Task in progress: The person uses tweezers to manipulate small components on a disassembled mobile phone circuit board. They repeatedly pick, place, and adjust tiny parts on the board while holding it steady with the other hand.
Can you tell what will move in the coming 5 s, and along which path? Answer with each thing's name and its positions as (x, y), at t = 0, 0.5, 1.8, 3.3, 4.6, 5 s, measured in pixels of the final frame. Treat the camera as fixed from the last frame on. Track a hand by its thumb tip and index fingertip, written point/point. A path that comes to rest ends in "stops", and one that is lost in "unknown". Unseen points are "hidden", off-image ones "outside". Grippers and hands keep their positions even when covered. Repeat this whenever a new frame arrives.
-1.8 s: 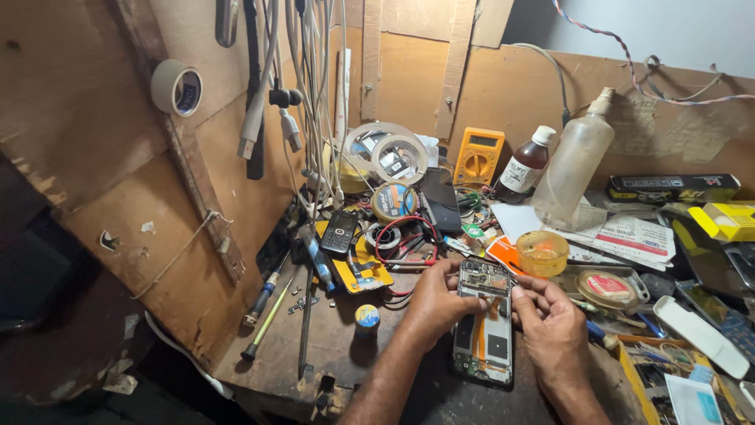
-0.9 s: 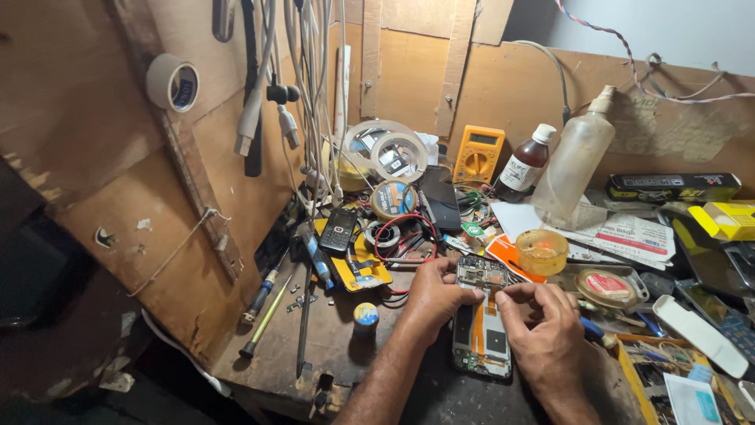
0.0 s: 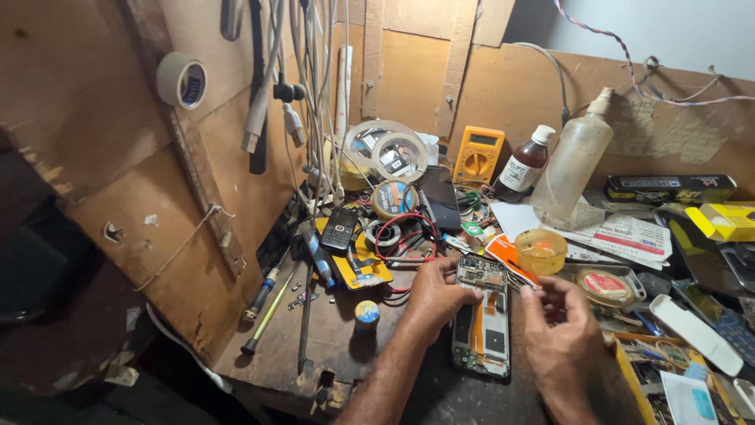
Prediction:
phone circuit board: (483, 274) (481, 272) (480, 258) (479, 260) stops
left hand: (478, 296)/(477, 267) (479, 294)/(478, 267) (479, 277)/(477, 247) (478, 267)/(470, 260) stops
right hand: (528, 289)/(543, 278) (492, 302)/(490, 283) (518, 293)/(517, 269) (504, 301)/(500, 276) (503, 303)/(497, 273) (539, 292)/(539, 281)

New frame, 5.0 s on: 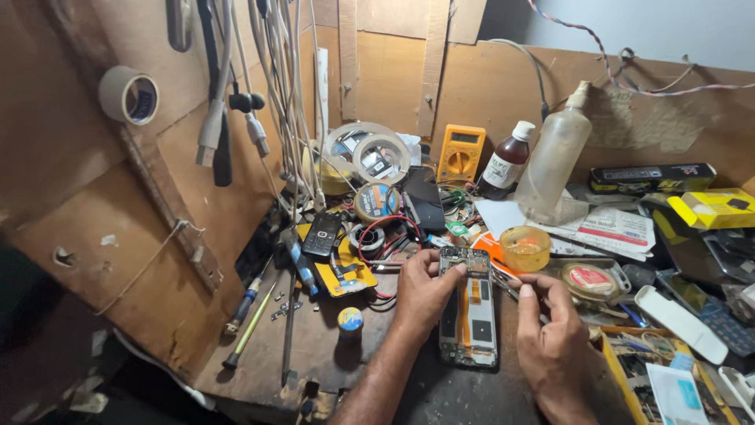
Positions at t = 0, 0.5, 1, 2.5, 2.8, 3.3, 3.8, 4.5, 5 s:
opened smartphone body with orange flex cables: (468, 312) (470, 315) (477, 320) (477, 329) (477, 329) (477, 330) (476, 331) (474, 330) (476, 321)
left hand: (462, 267)/(455, 262) (460, 273)/(450, 247) (466, 275)/(451, 256) (472, 266)/(468, 264) (467, 263)/(464, 264) (469, 265)/(467, 263) (470, 268)/(469, 266) (475, 269)/(469, 266) (472, 262)/(469, 259)
right hand: (527, 289)/(527, 278) (485, 277)/(493, 283) (492, 276)/(491, 284) (486, 282)/(488, 289) (486, 280)/(487, 288) (485, 280)/(488, 288) (485, 281)/(488, 288) (502, 280)/(500, 286) (504, 306)/(495, 311)

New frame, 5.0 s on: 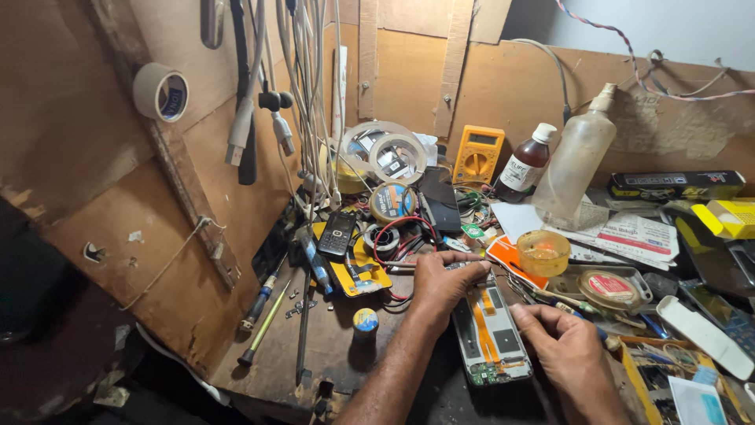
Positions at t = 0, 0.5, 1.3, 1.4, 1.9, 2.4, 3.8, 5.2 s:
right hand: (518, 310)/(508, 315) (505, 305)/(502, 312) (501, 284)/(501, 286) (502, 277)/(501, 287) (500, 278)/(498, 286) (500, 275)/(500, 286) (499, 275)/(498, 282) (524, 302)/(527, 297)

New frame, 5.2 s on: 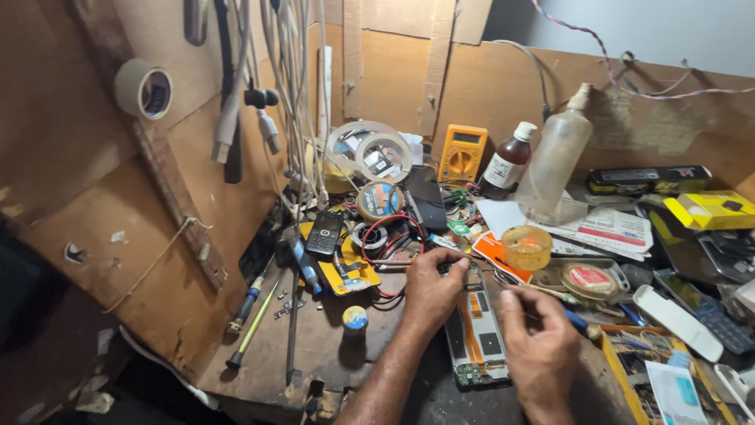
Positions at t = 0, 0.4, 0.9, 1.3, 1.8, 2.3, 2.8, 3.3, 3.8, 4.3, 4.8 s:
black tweezers: hidden (519, 291) (519, 291) (519, 291) (527, 294) (568, 288) (548, 284) (549, 286) (521, 292) stops
right hand: (510, 296)/(512, 292) (555, 301)/(558, 300) (539, 309)/(546, 299) (533, 301)/(541, 298) (543, 312)/(555, 308) (580, 280)/(588, 275) (548, 278)/(558, 270) (523, 278)/(523, 267) (498, 284)/(499, 276) stops

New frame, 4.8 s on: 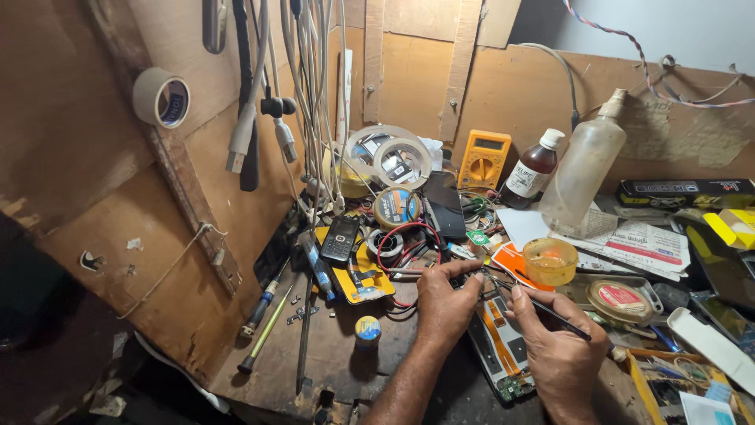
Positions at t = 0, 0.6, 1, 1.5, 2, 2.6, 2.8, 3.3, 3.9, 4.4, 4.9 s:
black tweezers: (541, 307) (540, 306) (538, 308) (537, 308) (537, 308) (538, 308) (538, 308) (572, 308) (524, 273) stops
right hand: (519, 296)/(518, 288) (517, 297)/(518, 288) (515, 298)/(518, 290) (513, 299)/(516, 291) (514, 297)/(516, 289) (514, 295)/(518, 288) (514, 297)/(518, 289) (549, 286)/(548, 288) (499, 279)/(504, 288) (496, 277)/(495, 282) (497, 277)/(494, 280)

